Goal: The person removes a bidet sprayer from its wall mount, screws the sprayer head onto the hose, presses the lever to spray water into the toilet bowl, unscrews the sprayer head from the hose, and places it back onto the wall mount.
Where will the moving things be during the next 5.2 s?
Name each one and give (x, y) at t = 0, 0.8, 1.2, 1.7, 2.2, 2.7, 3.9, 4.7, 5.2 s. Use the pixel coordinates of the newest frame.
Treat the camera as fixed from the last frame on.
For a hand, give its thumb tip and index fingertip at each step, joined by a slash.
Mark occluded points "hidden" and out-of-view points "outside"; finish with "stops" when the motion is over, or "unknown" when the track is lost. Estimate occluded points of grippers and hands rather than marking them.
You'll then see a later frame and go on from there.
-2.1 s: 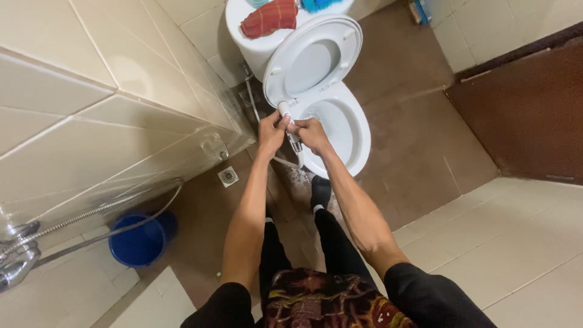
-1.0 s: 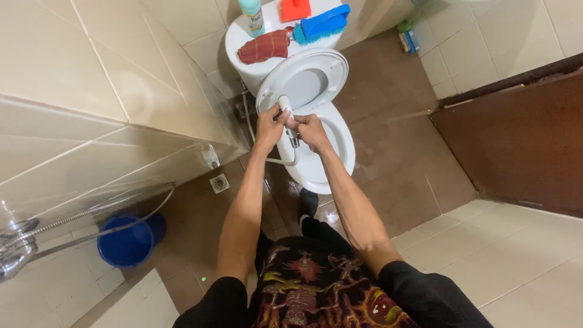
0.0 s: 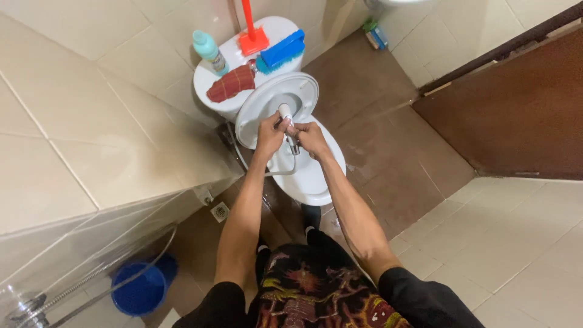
white bidet sprayer with hose: (289, 127) (314, 115) (331, 123) (332, 132) (328, 145) (325, 155) (328, 152) (321, 128) (302, 121)
left hand: (288, 119)/(287, 115) (316, 108)/(316, 103) (334, 114)/(332, 112) (334, 125)/(334, 124) (329, 139)/(329, 138) (327, 149)/(326, 149) (329, 146)/(330, 144) (322, 120)/(321, 119) (301, 112)/(302, 108)
right hand: (289, 128)/(287, 128) (313, 117)/(310, 117) (329, 124)/(326, 125) (331, 134)/(328, 133) (327, 146)/(325, 147) (325, 156)/(322, 157) (327, 153)/(324, 153) (319, 128)/(316, 129) (301, 121)/(299, 122)

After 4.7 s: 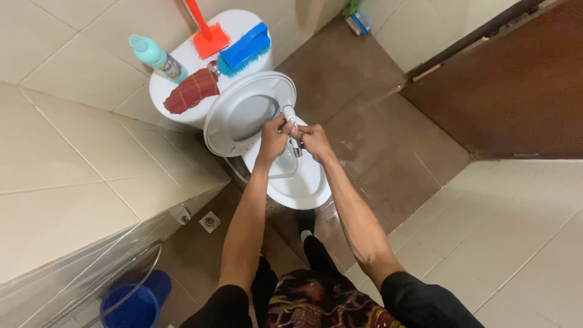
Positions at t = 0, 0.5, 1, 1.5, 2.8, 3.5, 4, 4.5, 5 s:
white bidet sprayer with hose: (293, 128) (271, 123) (249, 125) (238, 137) (221, 185) (237, 222) (262, 225) (277, 224) (283, 215)
left hand: (292, 121)/(292, 119) (268, 115)/(269, 110) (244, 117)/(242, 111) (233, 130)/(230, 125) (216, 180)/(212, 170) (235, 217)/(232, 205) (262, 221)/(258, 209) (278, 220)/(274, 209) (284, 212)/(284, 203)
right hand: (292, 128)/(289, 130) (270, 124)/(269, 124) (247, 125)/(245, 123) (236, 137)/(235, 135) (221, 187)/(221, 184) (237, 224)/(237, 220) (262, 228)/(261, 228) (276, 226)/(274, 226) (282, 218)/(282, 217)

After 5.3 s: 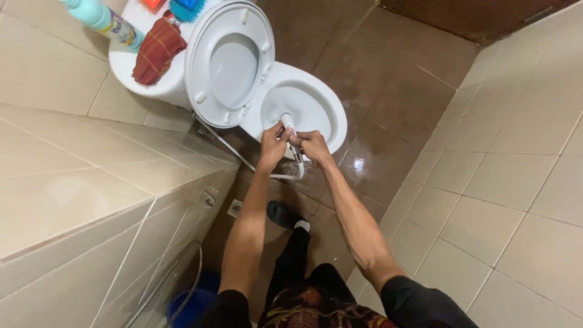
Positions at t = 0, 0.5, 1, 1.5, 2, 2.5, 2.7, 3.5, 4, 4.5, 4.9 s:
white bidet sprayer with hose: (292, 136) (297, 133) (294, 127) (296, 112) (305, 115) (303, 134) (302, 148) (322, 178) (325, 203) (332, 218) (330, 225)
left hand: (291, 129)/(288, 122) (296, 125)/(296, 120) (294, 119)/(293, 114) (295, 103)/(293, 98) (305, 106)/(303, 105) (305, 126)/(305, 121) (304, 140)/(304, 137) (324, 171)/(321, 162) (327, 197)/(326, 191) (336, 213)/(335, 206) (332, 221)/(333, 215)
right hand: (291, 137)/(291, 136) (296, 135)/(297, 134) (294, 127)/(293, 129) (296, 114)/(296, 116) (303, 116)/(302, 117) (303, 134)/(302, 135) (302, 148)/(300, 149) (321, 178)/(320, 178) (325, 204)/(325, 204) (332, 219)/(330, 218) (329, 226)/(327, 224)

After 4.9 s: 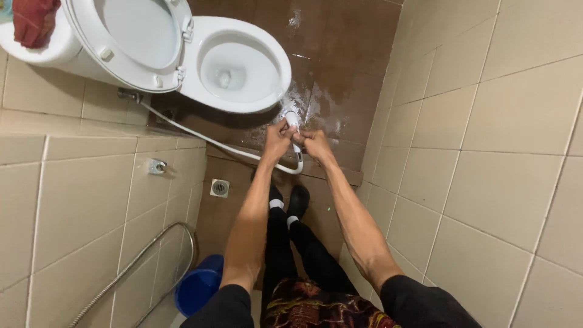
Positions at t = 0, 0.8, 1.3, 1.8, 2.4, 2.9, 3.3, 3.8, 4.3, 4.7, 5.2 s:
white bidet sprayer with hose: (295, 134) (251, 143) (226, 142) (200, 131) (185, 124) (185, 121) (190, 125) (200, 135) (222, 145) (242, 151) (265, 148)
left hand: (295, 127)/(296, 122) (248, 139)/(247, 130) (220, 136)/(217, 128) (194, 124)/(189, 116) (176, 117)/(174, 109) (174, 113)/(172, 106) (182, 118)/(178, 111) (194, 129)/(191, 122) (217, 139)/(217, 131) (238, 144)/(239, 138) (264, 143)/(264, 136)
right hand: (294, 135)/(293, 135) (254, 145)/(255, 147) (225, 143)/(228, 142) (199, 132)/(202, 132) (185, 125)/(190, 124) (188, 122)/(193, 121) (193, 128)/(197, 132) (200, 136)/(205, 137) (224, 145)/(226, 147) (243, 151)/(244, 150) (265, 149)/(266, 151)

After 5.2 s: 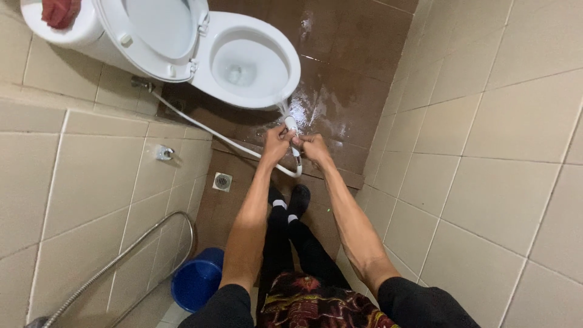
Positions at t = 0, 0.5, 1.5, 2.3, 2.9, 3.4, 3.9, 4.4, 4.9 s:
white bidet sprayer with hose: (293, 138) (313, 132) (291, 98) (263, 70) (248, 52) (258, 64) (279, 94) (292, 115) (287, 122)
left hand: (294, 132)/(293, 126) (315, 124)/(316, 121) (292, 90)/(293, 89) (263, 57)/(265, 57) (246, 39)/(248, 40) (255, 52)/(257, 52) (279, 84)/(279, 81) (292, 107)/(292, 102) (287, 113)/(288, 108)
right hand: (293, 139)/(293, 141) (311, 131)/(309, 132) (289, 97)/(288, 102) (264, 70)/(263, 74) (248, 52)/(249, 59) (259, 65)/(259, 69) (279, 94)/(279, 99) (291, 114)/(290, 116) (287, 122)/(287, 126)

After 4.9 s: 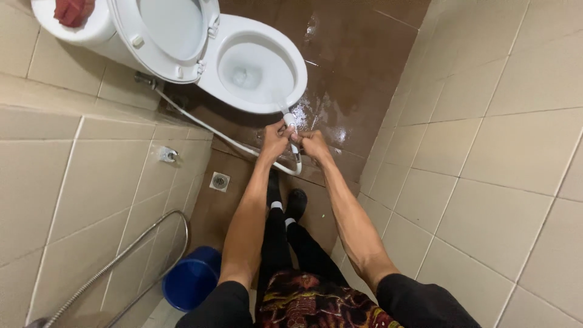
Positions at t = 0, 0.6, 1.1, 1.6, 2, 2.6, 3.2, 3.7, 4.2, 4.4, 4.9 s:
white bidet sprayer with hose: (292, 135) (273, 129) (260, 124) (252, 107) (242, 91) (227, 86) (239, 137) (260, 173) (267, 203) (268, 214) (265, 240)
left hand: (293, 127)/(293, 122) (270, 122)/(270, 119) (256, 117)/(253, 111) (248, 98)/(245, 92) (240, 80)/(240, 76) (231, 90)/(213, 67) (251, 146)/(215, 121) (253, 184)/(228, 154) (266, 219)/(242, 197) (265, 225)/(250, 216) (261, 243)/(244, 237)
right hand: (292, 135)/(292, 139) (273, 129)/(274, 132) (261, 125)/(262, 131) (251, 107)/(252, 110) (242, 89)/(242, 95) (236, 96)/(235, 92) (254, 145)/(252, 130) (274, 181)/(269, 165) (279, 201)/(274, 189) (282, 209)/(275, 199) (269, 244)/(264, 231)

